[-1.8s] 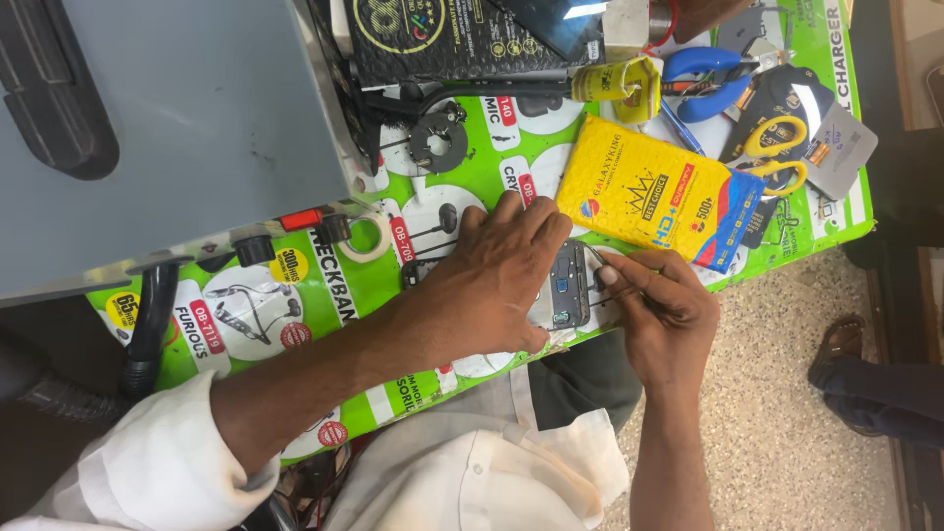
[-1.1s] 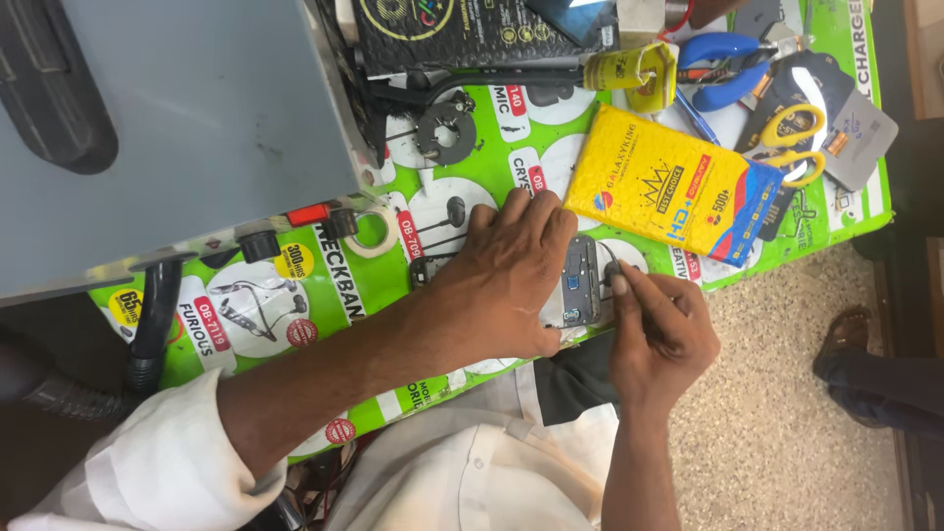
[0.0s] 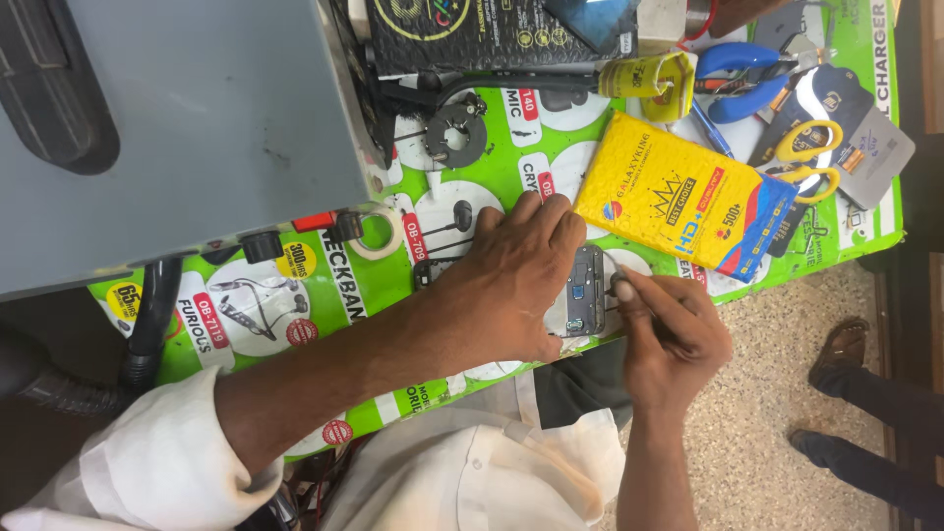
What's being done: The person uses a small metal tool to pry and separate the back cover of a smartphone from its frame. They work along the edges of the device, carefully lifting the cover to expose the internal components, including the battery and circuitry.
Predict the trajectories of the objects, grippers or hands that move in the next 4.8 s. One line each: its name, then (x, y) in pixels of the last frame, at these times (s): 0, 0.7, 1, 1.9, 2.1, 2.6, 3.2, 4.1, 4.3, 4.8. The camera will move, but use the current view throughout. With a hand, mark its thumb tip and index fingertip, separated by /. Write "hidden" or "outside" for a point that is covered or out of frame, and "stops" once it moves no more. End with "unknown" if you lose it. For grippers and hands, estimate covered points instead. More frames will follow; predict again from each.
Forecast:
opened smartphone frame: (516, 291) (494, 266) (493, 258) (496, 266) (498, 261) stops
thin metal pry tool: (625, 279) (653, 313) (626, 349) (594, 335) (597, 334) (588, 322) (606, 355) (600, 335) (588, 319) (607, 350)
left hand: (549, 356)/(570, 248) (524, 308)/(511, 305) (561, 319)/(531, 317) (557, 310)/(523, 332) (558, 307)/(528, 326) (558, 308)/(525, 326) (551, 307)/(517, 333) (554, 308)/(533, 331) stops
right hand: (621, 287)/(635, 268) (635, 306)/(649, 286) (613, 341)/(625, 323) (608, 362)/(607, 332) (609, 355)/(611, 331) (603, 348)/(604, 323) (608, 366)/(623, 352) (614, 356)/(608, 328) (600, 334)/(592, 313) (605, 352)/(614, 338)

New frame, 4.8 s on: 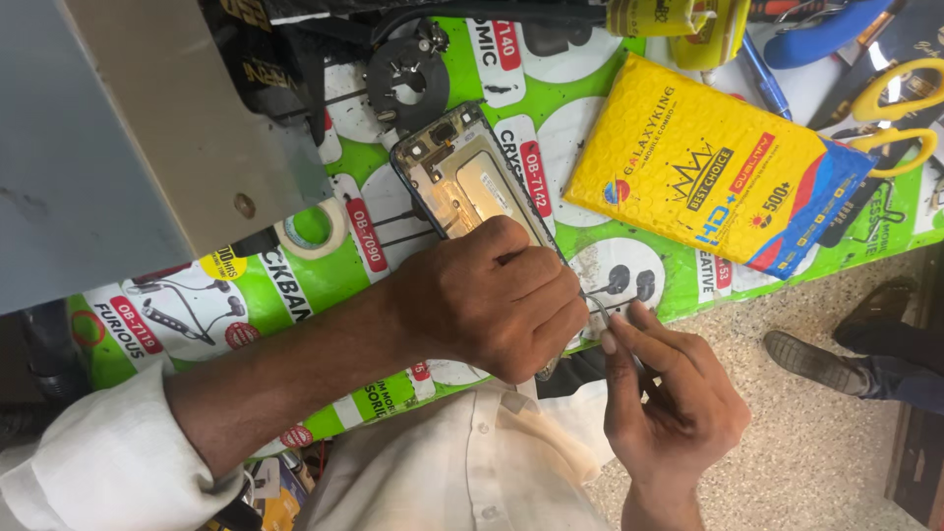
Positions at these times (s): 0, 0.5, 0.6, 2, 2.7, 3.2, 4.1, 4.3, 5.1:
opened smartphone frame: (491, 229) (492, 225) (490, 226) (490, 228) (502, 251) (506, 252) (507, 224) (514, 217) (598, 184)
thin metal pry tool: (614, 330) (624, 338) (625, 338) (628, 311) (606, 357) (607, 357) (624, 295) (634, 264) (613, 265)
left hand: (552, 287)/(521, 314) (550, 290)/(523, 314) (551, 287)/(517, 316) (542, 302)/(515, 314) (544, 331)/(510, 340) (549, 327)/(509, 338) (555, 298)/(524, 308) (568, 272)/(542, 276) (553, 238)/(596, 213)
right hand: (612, 331)/(624, 319) (622, 339)/(630, 322) (620, 340)/(629, 322) (620, 312)/(632, 298) (598, 354)/(610, 344) (599, 354)/(613, 341) (619, 291)/(632, 281) (629, 261)/(641, 244) (621, 271)/(609, 254)

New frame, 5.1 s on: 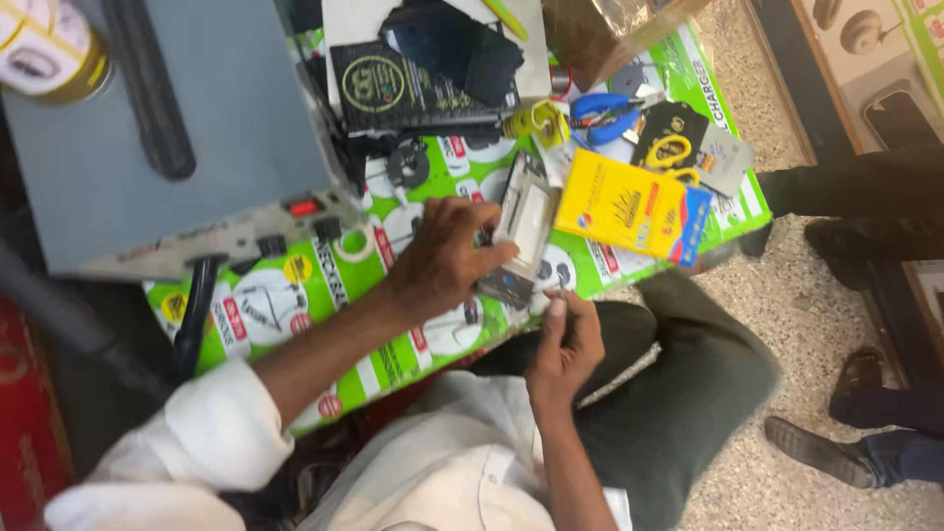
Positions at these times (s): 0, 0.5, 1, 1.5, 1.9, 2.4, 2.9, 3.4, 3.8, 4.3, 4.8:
opened smartphone frame: (524, 229) (512, 264) (484, 242) (456, 254) (451, 266) (451, 268) (450, 264) (464, 284) stops
thin metal pry tool: (556, 298) (538, 284) (510, 266) (558, 299) (525, 341) (525, 361) (532, 371) (539, 378) (540, 378) (539, 376) (538, 366)
left hand: (505, 269)/(524, 243) (491, 318)/(512, 299) (475, 248)/(425, 166) (455, 261)/(419, 164) (444, 277)/(423, 191) (443, 281)/(420, 199) (447, 271)/(417, 190) (453, 264)/(449, 229) stops
right hand: (561, 299)/(553, 292) (546, 286)/(531, 273) (520, 279)/(505, 249) (569, 306)/(559, 297) (527, 354)/(534, 331) (525, 369)/(531, 348) (527, 372)/(531, 348) (526, 376)/(528, 350) (526, 369)/(528, 347) (524, 367)/(527, 345) (530, 361)/(533, 344)

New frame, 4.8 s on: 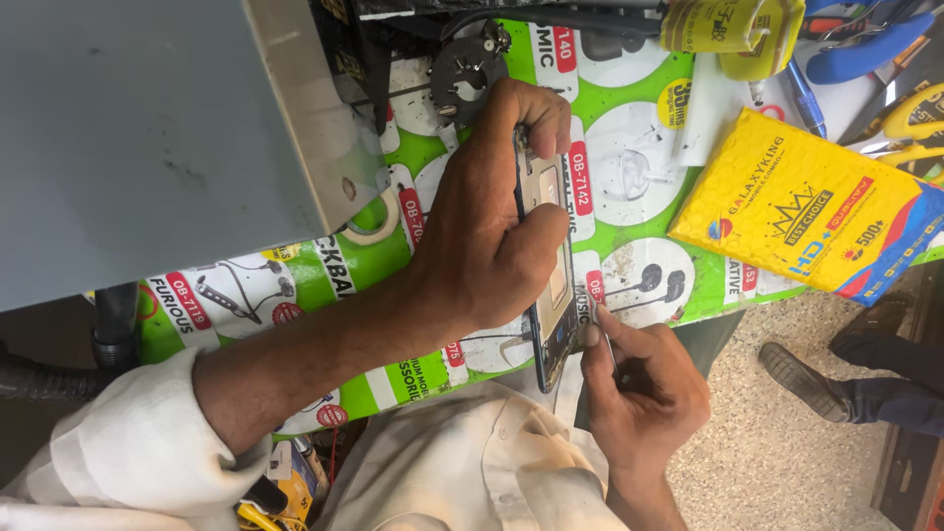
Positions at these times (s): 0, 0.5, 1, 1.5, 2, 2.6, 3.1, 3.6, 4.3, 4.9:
thin metal pry tool: (605, 342) (604, 342) (606, 350) (610, 349) (608, 330) (607, 301) (592, 228) (596, 344) (594, 343) (595, 335)
right hand: (595, 332)/(605, 314) (590, 331)/(602, 314) (590, 332)/(604, 313) (591, 324)/(599, 309) (592, 312)/(601, 300) (589, 279)/(598, 269) (590, 233)/(594, 222) (602, 362)/(607, 357) (602, 357)/(606, 347) (606, 355)/(614, 345)

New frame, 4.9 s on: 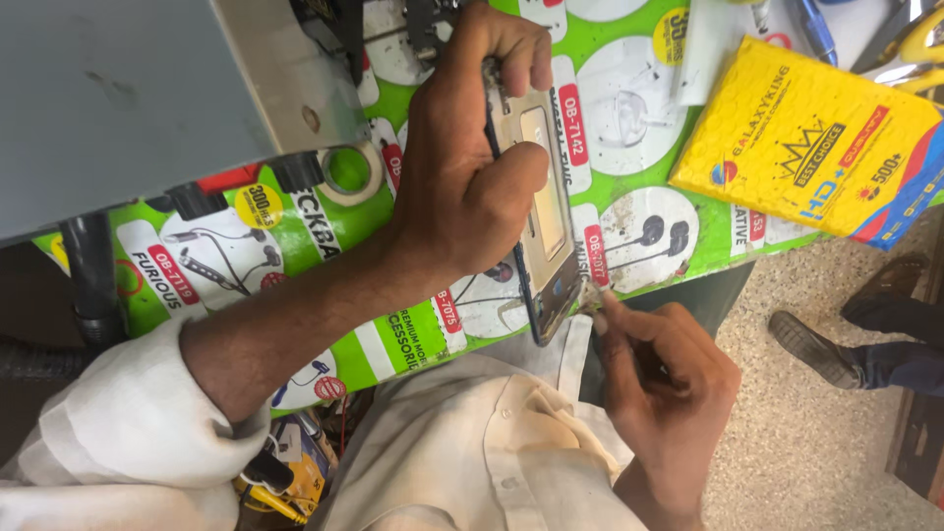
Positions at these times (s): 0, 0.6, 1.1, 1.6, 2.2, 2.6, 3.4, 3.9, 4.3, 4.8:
opened smartphone frame: (537, 201) (612, 154) (548, 170) (548, 227) (543, 245) (540, 267) (538, 243) (537, 245) (536, 258) (513, 162)
thin metal pry tool: (594, 299) (621, 242) (610, 256) hidden hidden hidden (604, 231) (600, 237) (596, 247) (608, 254)
left hand: (520, 157)/(515, 95) (596, 216)/(629, 111) (618, 181)/(607, 69) (630, 223)/(597, 147) (601, 220)/(583, 178) (604, 235)/(581, 204) (604, 221)/(597, 182) (602, 211)/(597, 182) (595, 226)/(598, 204) (561, 169)/(521, 93)
right hand: (606, 320)/(614, 309) (622, 266)/(626, 254) (606, 265)/(610, 259) (586, 295)/(600, 296) (569, 268)/(589, 257) (576, 266)/(598, 249) (576, 267)/(597, 255) (583, 268)/(600, 262) (586, 271)/(596, 270) (601, 262)/(613, 257)

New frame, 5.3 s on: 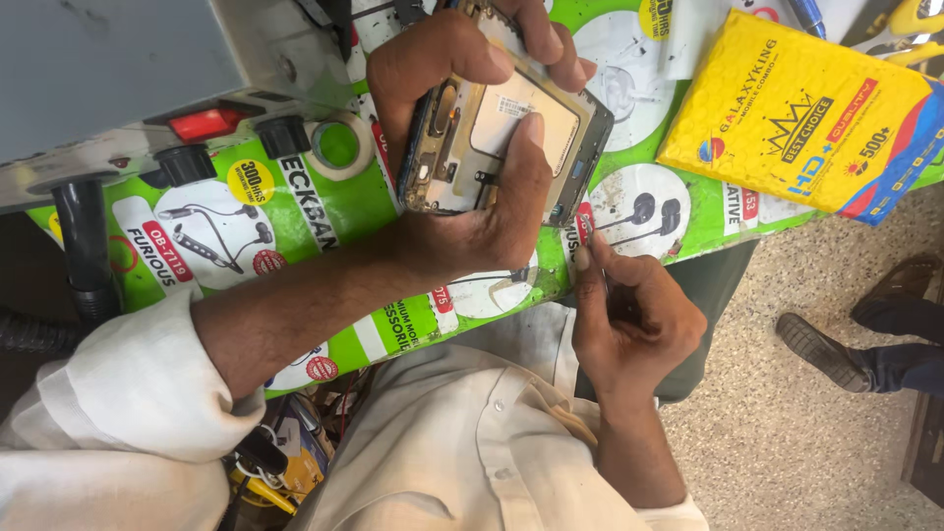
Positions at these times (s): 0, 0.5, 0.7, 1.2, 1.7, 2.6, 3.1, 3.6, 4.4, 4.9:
opened smartphone frame: (507, 127) (507, 123) (508, 121) (530, 145) (542, 96) (533, 101) (535, 102) (545, 98) (585, 157) (569, 182)
thin metal pry tool: (588, 243) (588, 243) (603, 238) (594, 223) (604, 223) (591, 257) (599, 275) (607, 275) (686, 234) (679, 238)
left hand: (535, 120)/(499, 66) (538, 118)/(490, 69) (544, 126)/(498, 73) (577, 176)/(533, 90) (559, 105)/outside (541, 73)/(505, 0) (539, 75)/(502, 7) (538, 74)/outside (610, 224)/(596, 70) (597, 245)/(591, 60)
right hand: (588, 249)/(596, 253) (589, 255)/(593, 257) (596, 232)/(600, 237) (595, 246)/(603, 237) (607, 248)/(612, 247) (581, 260)/(589, 265) (582, 258)/(592, 269) (599, 264)/(611, 261) (676, 233)/(699, 211) (664, 225)/(685, 205)

